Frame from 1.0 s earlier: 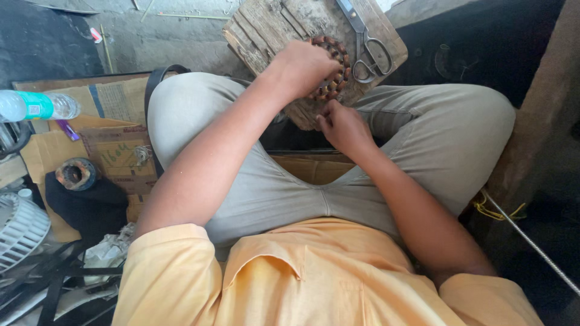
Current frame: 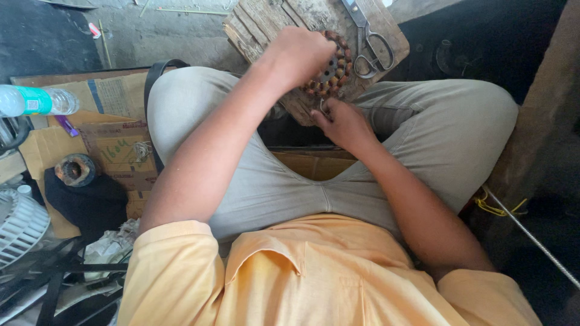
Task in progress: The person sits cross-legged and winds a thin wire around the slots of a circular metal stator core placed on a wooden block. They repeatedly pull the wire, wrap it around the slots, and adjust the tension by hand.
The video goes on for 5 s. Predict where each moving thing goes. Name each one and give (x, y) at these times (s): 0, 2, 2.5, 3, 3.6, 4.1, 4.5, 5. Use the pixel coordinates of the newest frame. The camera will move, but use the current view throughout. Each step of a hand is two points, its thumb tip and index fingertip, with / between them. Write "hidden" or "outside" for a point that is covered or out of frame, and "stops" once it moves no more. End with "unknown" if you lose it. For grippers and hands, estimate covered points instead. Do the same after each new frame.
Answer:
thin white wire: (322, 104) (286, 63) (181, 69) (278, 88) (283, 72) (246, 84) (251, 80) (260, 79)
right hand: (313, 113)/(327, 115) (316, 107)/(319, 121) (322, 101)/(316, 110) (327, 98)/(315, 104) (316, 106)/(318, 115) (320, 106)/(326, 106) (321, 104)/(321, 99) (323, 110)/(318, 101)

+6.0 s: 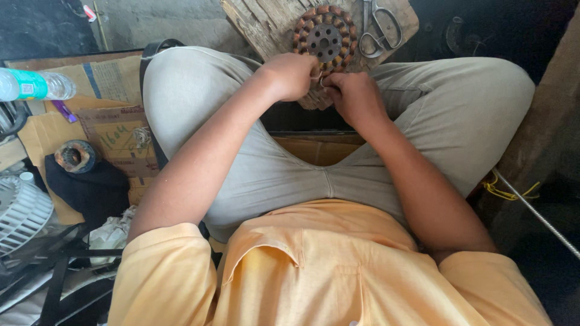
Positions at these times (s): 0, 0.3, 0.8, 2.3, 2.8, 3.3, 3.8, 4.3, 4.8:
left hand: (309, 79)/(311, 74) (319, 72)/(317, 72) (320, 75)/(321, 69) (320, 71)/(319, 68) (316, 72)/(319, 67) (313, 62)/(312, 61) (315, 63)/(317, 62) (315, 70)/(318, 69) (315, 71)/(317, 70)
right hand: (325, 89)/(324, 81) (321, 89)/(328, 82) (326, 78)/(328, 72) (326, 71)/(327, 70) (325, 75)/(330, 57) (324, 74)/(329, 52) (324, 72)/(333, 52) (325, 71)/(332, 54) (322, 79)/(332, 60)

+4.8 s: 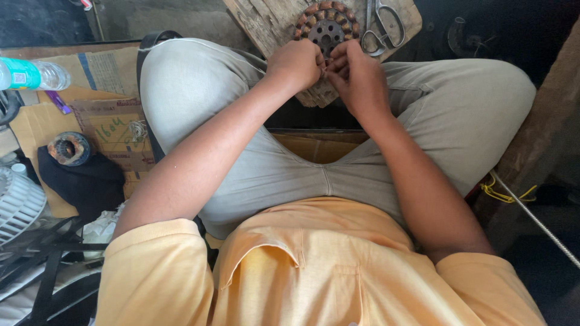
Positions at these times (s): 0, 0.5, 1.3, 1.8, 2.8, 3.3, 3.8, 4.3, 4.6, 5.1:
round copper-wound stator core: (327, 34) (329, 34) (325, 35) (328, 36) (330, 36) (329, 54) (334, 48) (333, 47) (333, 46) (328, 47)
thin white wire: (254, 59) (256, 57) (258, 65) (254, 57) (238, 52) (300, 53) (240, 49) (241, 52) (240, 50) (301, 45)
left hand: (319, 68)/(321, 67) (313, 74)/(308, 71) (310, 76)/(313, 80) (305, 72)/(308, 66) (296, 34)/(297, 29) (284, 40)/(287, 35) (295, 36)/(294, 24) (295, 37)/(295, 34) (294, 41)/(294, 38) (282, 39)/(280, 32)
right hand: (326, 76)/(338, 57) (329, 66)/(339, 52) (326, 63)/(335, 54) (328, 67)/(330, 55) (309, 52)/(315, 37) (311, 49)/(323, 34) (316, 46)/(325, 27) stops

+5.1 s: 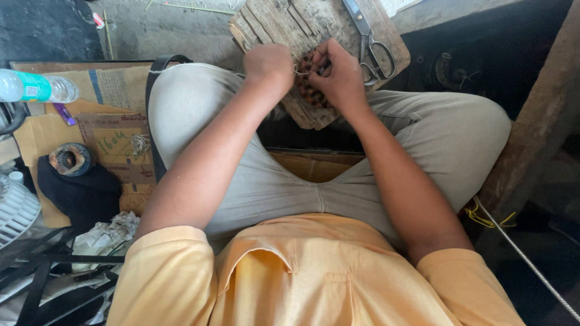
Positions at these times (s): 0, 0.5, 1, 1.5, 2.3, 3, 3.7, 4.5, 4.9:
thin white wire: (298, 73) (245, 76) (300, 75) (238, 75) (240, 74) (236, 72) stops
left hand: (281, 67)/(279, 61) (292, 71)/(292, 62) (283, 72)/(284, 63) (291, 74)/(288, 80) (298, 77)/(298, 71) (294, 72)/(294, 69) (294, 72)/(289, 66) (287, 73)/(291, 67) (289, 72)/(294, 69)
right hand: (310, 74)/(319, 62) (311, 76)/(318, 60) (310, 78)/(317, 61) (308, 83)/(314, 67) (304, 69)/(315, 58) (303, 74)/(308, 53) (303, 75)/(308, 48) (303, 75)/(311, 51) (302, 75)/(312, 54)

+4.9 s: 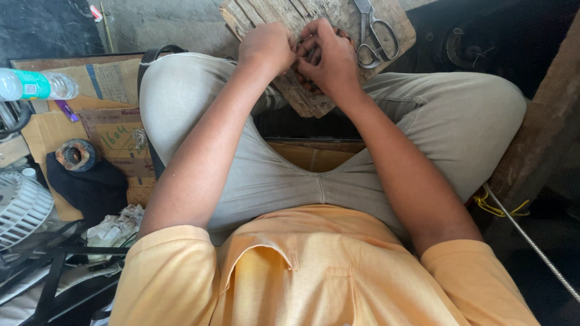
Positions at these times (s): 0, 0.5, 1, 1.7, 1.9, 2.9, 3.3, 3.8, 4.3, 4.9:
round copper-wound stator core: (324, 60) (324, 61) (325, 58) (326, 58) (326, 57) (324, 61) (327, 55) (323, 41) stops
thin white wire: (228, 61) (229, 59) (296, 60) (296, 58) (298, 59) (292, 67) (300, 79) (308, 65) stops
left hand: (286, 57)/(291, 53) (286, 53)/(289, 57) (286, 58)/(290, 55) (279, 54)/(276, 48) (279, 52)/(279, 48) (273, 48)/(273, 49) (289, 75)/(291, 71) (301, 54)/(294, 50) (298, 41)/(286, 44) (298, 43)/(288, 44)
right hand: (298, 59)/(307, 36) (304, 56)/(309, 37) (300, 63)/(307, 39) (302, 63)/(305, 40) (301, 64)/(302, 41) (317, 97)/(297, 35) (328, 92)/(316, 19) (324, 80)/(319, 37) (321, 79)/(320, 50) (321, 80)/(320, 56)

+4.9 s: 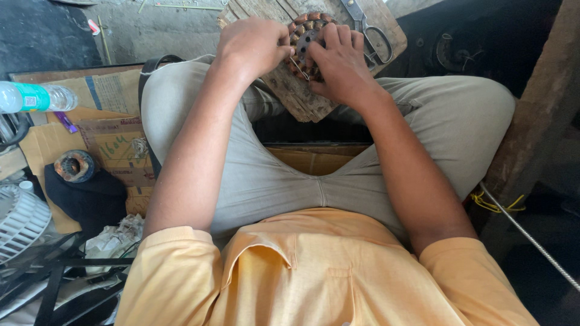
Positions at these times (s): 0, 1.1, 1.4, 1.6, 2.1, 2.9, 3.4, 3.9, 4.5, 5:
right hand: (315, 86)/(312, 62) (314, 85)/(313, 64) (315, 86)/(313, 63) (315, 86)/(312, 63) (315, 85)/(312, 63) (313, 86)/(312, 62) (314, 83)/(314, 74) (313, 84)/(313, 72) (310, 85)/(311, 74) (310, 84)/(309, 75)

